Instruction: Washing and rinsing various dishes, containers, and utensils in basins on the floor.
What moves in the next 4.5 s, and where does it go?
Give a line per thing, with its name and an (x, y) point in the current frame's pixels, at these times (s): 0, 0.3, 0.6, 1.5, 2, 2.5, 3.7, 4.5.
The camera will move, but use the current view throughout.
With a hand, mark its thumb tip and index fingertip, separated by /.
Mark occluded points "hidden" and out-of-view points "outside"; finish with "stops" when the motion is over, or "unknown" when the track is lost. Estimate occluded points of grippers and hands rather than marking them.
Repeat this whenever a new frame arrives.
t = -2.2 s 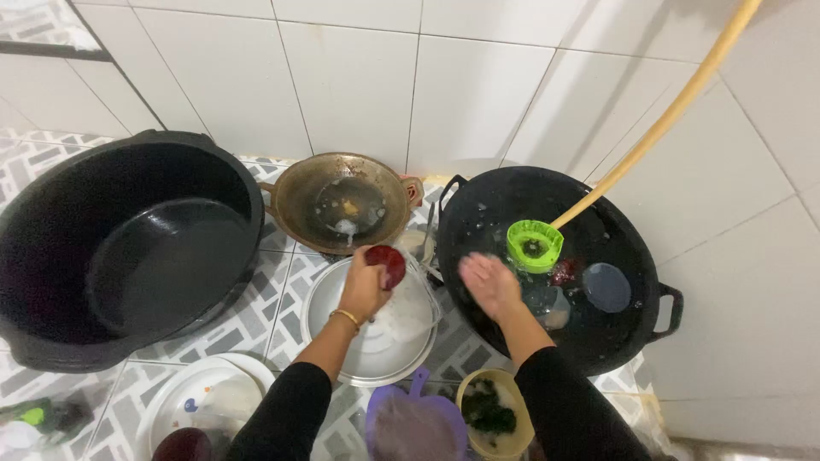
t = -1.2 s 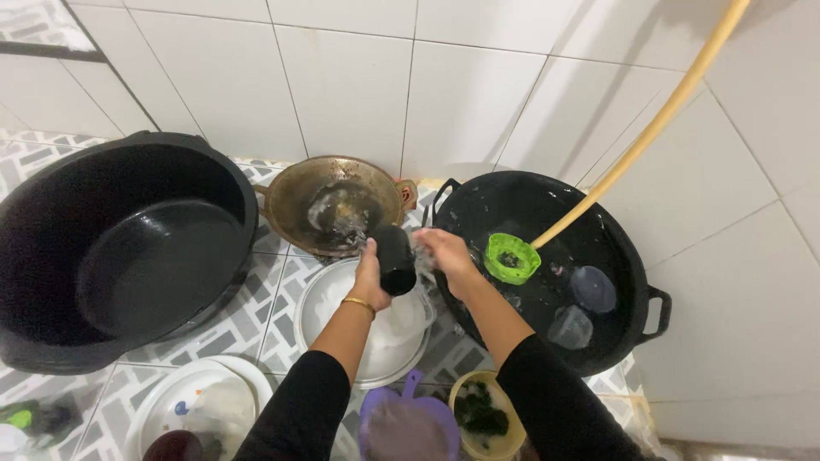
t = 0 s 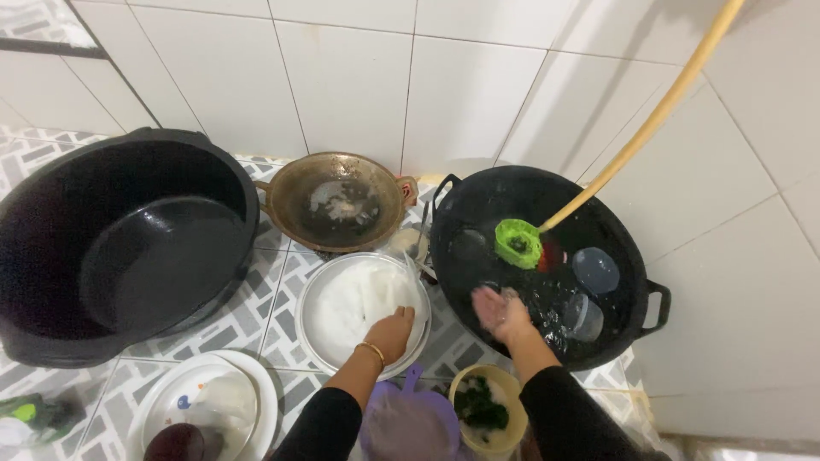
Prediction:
clear rectangular plastic container: (391, 292) (393, 292) (401, 264) (424, 238) (483, 271) hidden hidden hidden
stack of white plates with a cup: (202, 410) (202, 410) (202, 410) (202, 410) (202, 410) (202, 410) (215, 428) (196, 407)
left hand: (399, 338)/(408, 319) (410, 323)/(418, 308) (390, 272)/(395, 268) (352, 244)/(357, 253) (335, 306)/(312, 297) (325, 313)/(302, 301) (173, 437)/(140, 460) (159, 428)/(148, 423)
right hand: (498, 282)/(478, 288) (432, 272)/(421, 278) (501, 281)/(497, 285) (475, 226)/(474, 231) (519, 252)/(530, 263) (481, 303)/(493, 291) (247, 391)/(283, 365) (235, 365)/(281, 335)

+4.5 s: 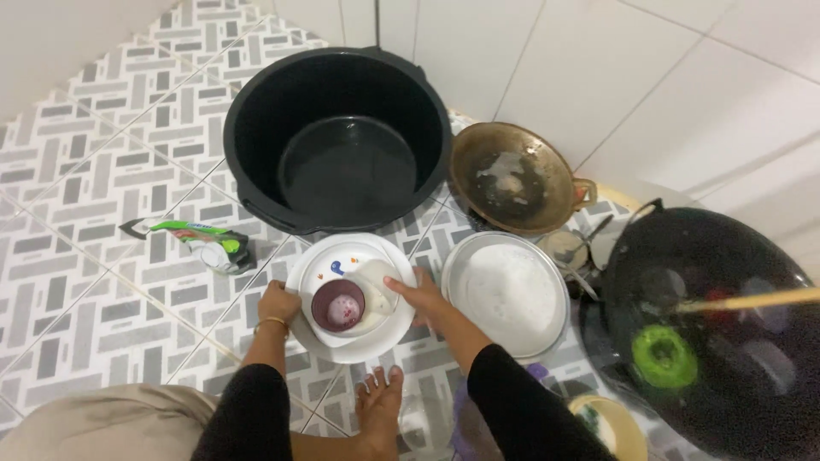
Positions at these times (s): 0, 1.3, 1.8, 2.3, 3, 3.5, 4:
stack of white plates with a cup: (351, 298) (566, 303) stops
purple apple-shaped cutting board: (493, 410) (493, 410) (493, 410) (493, 410) (493, 410) (501, 413) (533, 411)
small translucent plastic piece: hidden hidden hidden (427, 287) (545, 280) (557, 278) (557, 278)
left hand: (295, 296)/(287, 287) (463, 268)/(453, 270) (423, 397)/(415, 392) (420, 260)/(414, 264) (534, 290)/(526, 290) (506, 376)/(512, 354) (512, 376)/(520, 333)
right hand: (386, 278)/(419, 269) (550, 308)/(573, 303) (433, 421)/(435, 411) (454, 300)/(452, 288) (546, 297)/(541, 299) (507, 368)/(518, 357) (546, 361)/(545, 328)

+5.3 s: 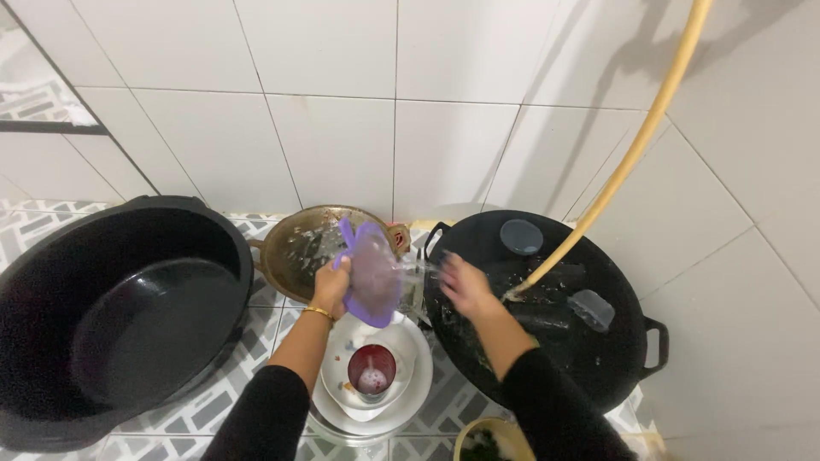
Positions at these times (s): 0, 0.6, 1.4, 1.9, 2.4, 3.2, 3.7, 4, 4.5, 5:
purple apple-shaped cutting board: (373, 273) (383, 274) (369, 261) (364, 263) (361, 264) (370, 273) (386, 279) (395, 233) (500, 264) (491, 298)
left hand: (349, 257)/(356, 260) (351, 257)/(363, 259) (331, 259)/(342, 253) (326, 264)/(339, 256) (320, 263)/(332, 256) (389, 317)/(396, 305) (389, 302)/(398, 286) (404, 257)/(409, 246) (485, 276)/(498, 237) (429, 302)/(424, 265)
right hand: (456, 260)/(450, 263) (449, 263)/(434, 258) (379, 281)/(377, 279) (397, 246)/(398, 246) (389, 245)/(387, 242) (431, 264)/(414, 269) (451, 267)/(439, 264) (436, 260)/(424, 243) (499, 295)/(503, 286) (448, 339)/(438, 312)

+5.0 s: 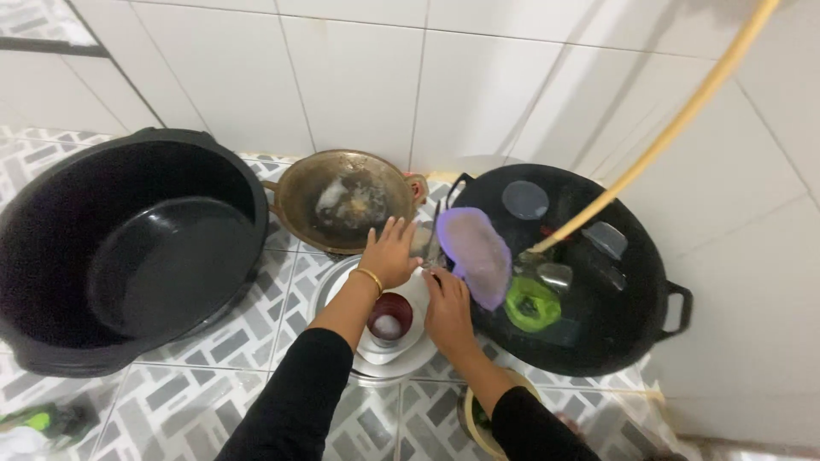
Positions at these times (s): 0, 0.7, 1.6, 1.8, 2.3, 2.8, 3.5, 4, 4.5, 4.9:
stack of white plates with a cup: (382, 320) (387, 317) (228, 432) (223, 444) (180, 445) stops
round metal tray: (374, 323) (384, 329) (226, 444) (220, 458) (185, 449) stops
purple apple-shaped cutting board: (475, 256) (475, 256) (475, 256) (475, 256) (475, 256) (475, 256) (493, 243) (510, 273) (481, 254) (485, 267)
large black plastic basin: (131, 250) (131, 250) (131, 250) (131, 250) (152, 272) (202, 285) (224, 271) stops
left hand: (417, 260)/(414, 221) (344, 306)/(324, 311) (158, 455)/outside outside (206, 370)/(193, 382) (282, 385)/(273, 360) (472, 276)/(461, 250) (466, 293)/(453, 278) (455, 267)/(454, 264) (453, 264)/(459, 269)
right hand: (434, 299)/(425, 272) (433, 327)/(435, 321) (286, 419)/(291, 398) (275, 382)/(283, 366) (282, 289)/(286, 285) (337, 283)/(343, 279) (477, 272)/(478, 241) (490, 294)/(503, 271) (466, 290)/(464, 268) (470, 273)/(474, 260)

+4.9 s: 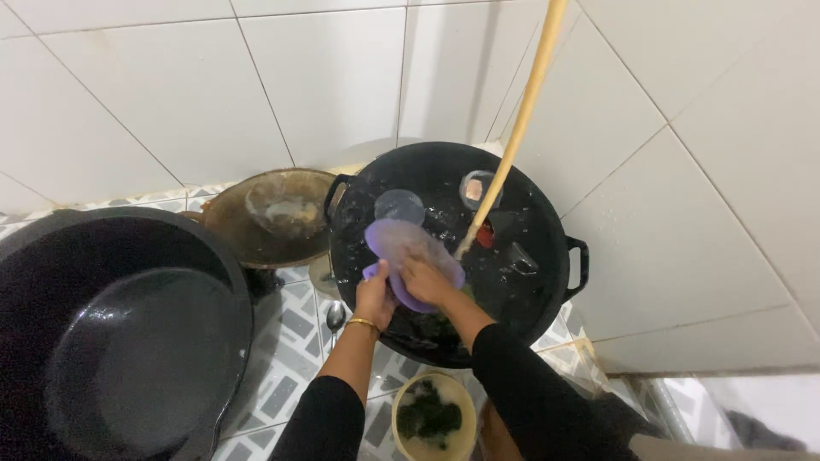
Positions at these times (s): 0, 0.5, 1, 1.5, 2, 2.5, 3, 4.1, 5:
purple apple-shaped cutting board: (413, 261) (413, 253) (414, 245) (410, 246) (404, 248) (400, 238) (405, 268) (364, 223) (269, 215)
yellow bowl with green scourer: (433, 416) (433, 416) (431, 418) (427, 413) outside stops
round clear plastic lid: (398, 209) (398, 209) (398, 209) (398, 209) (398, 209) (398, 209) (398, 209) (376, 197) (214, 211)
left hand: (386, 262)/(394, 265) (380, 258)/(384, 251) (392, 271)/(387, 253) (395, 278)/(391, 256) (384, 272)/(379, 256) (385, 267)/(389, 256) (396, 271)/(396, 264) (357, 193)/(292, 148) (214, 213)/(225, 237)
right hand: (404, 268)/(407, 252) (427, 282)/(425, 269) (419, 385)/(402, 364) (426, 378)/(407, 363) (381, 393)/(377, 382) (385, 273)/(368, 256) (402, 267)/(400, 253) (399, 199)/(392, 191) (391, 211)/(381, 212)

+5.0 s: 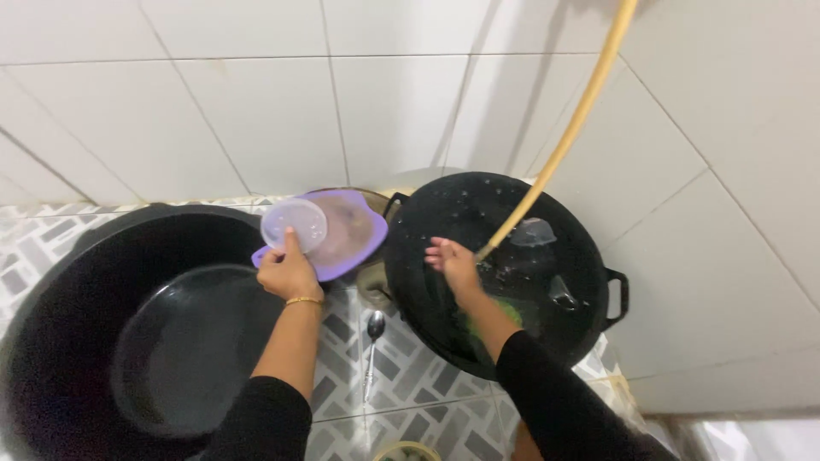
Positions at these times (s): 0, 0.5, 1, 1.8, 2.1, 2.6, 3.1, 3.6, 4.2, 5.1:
clear rectangular plastic container: hidden hidden hidden hidden (477, 347) (470, 342) (465, 324) (462, 260) (196, 296) (158, 381)
purple apple-shaped cutting board: (333, 234) (228, 362) (231, 380) (209, 373) stops
round clear plastic lid: (293, 227) (173, 372) (209, 360) (188, 344) stops
left hand: (289, 229)/(295, 251) (171, 371)/(180, 392) (249, 344)/(246, 355) (453, 301)/(450, 314) (459, 311)/(468, 319) (447, 318)/(451, 305) (431, 279)/(449, 280) (422, 250)/(424, 264) (178, 326)/(196, 366) (311, 271)/(314, 269)
right hand: (443, 240)/(431, 241) (269, 364)/(274, 350) (331, 325)/(325, 317) (471, 299)/(475, 299) (459, 331)/(461, 332) (457, 346)/(458, 333) (446, 285)/(444, 298) (531, 222)/(510, 242) (317, 287)/(320, 286) (372, 279)/(369, 276)

